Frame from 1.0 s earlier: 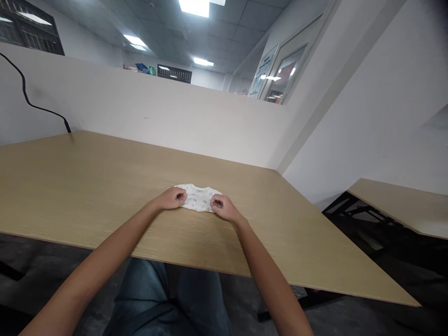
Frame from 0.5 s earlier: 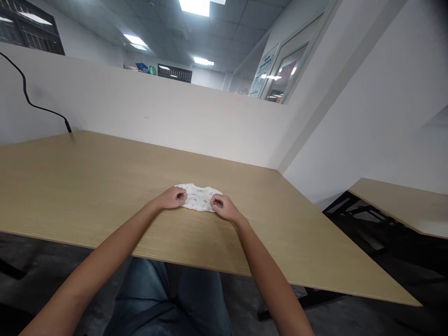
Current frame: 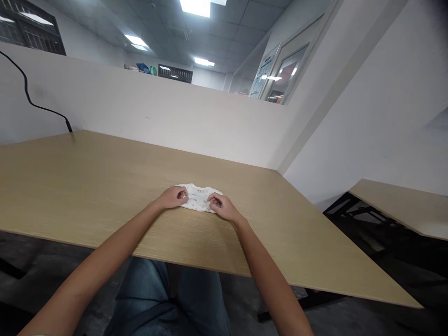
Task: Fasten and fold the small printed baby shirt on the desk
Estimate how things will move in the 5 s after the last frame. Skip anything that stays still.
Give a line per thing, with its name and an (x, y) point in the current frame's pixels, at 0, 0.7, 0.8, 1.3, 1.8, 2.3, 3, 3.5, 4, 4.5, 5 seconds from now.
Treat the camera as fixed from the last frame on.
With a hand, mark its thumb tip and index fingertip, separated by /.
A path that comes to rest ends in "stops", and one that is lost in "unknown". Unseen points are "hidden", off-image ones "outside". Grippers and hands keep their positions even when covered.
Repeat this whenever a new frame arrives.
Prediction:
left hand: (186, 199)/(186, 199) (192, 201)/(191, 200) (192, 200)/(192, 199) (194, 199)/(193, 201) (192, 195)/(194, 198) (192, 194)/(192, 200) (192, 195)/(189, 203) (193, 194)/(197, 195) (194, 197)/(195, 199) (193, 195)/(194, 197) (194, 190)/(194, 193)

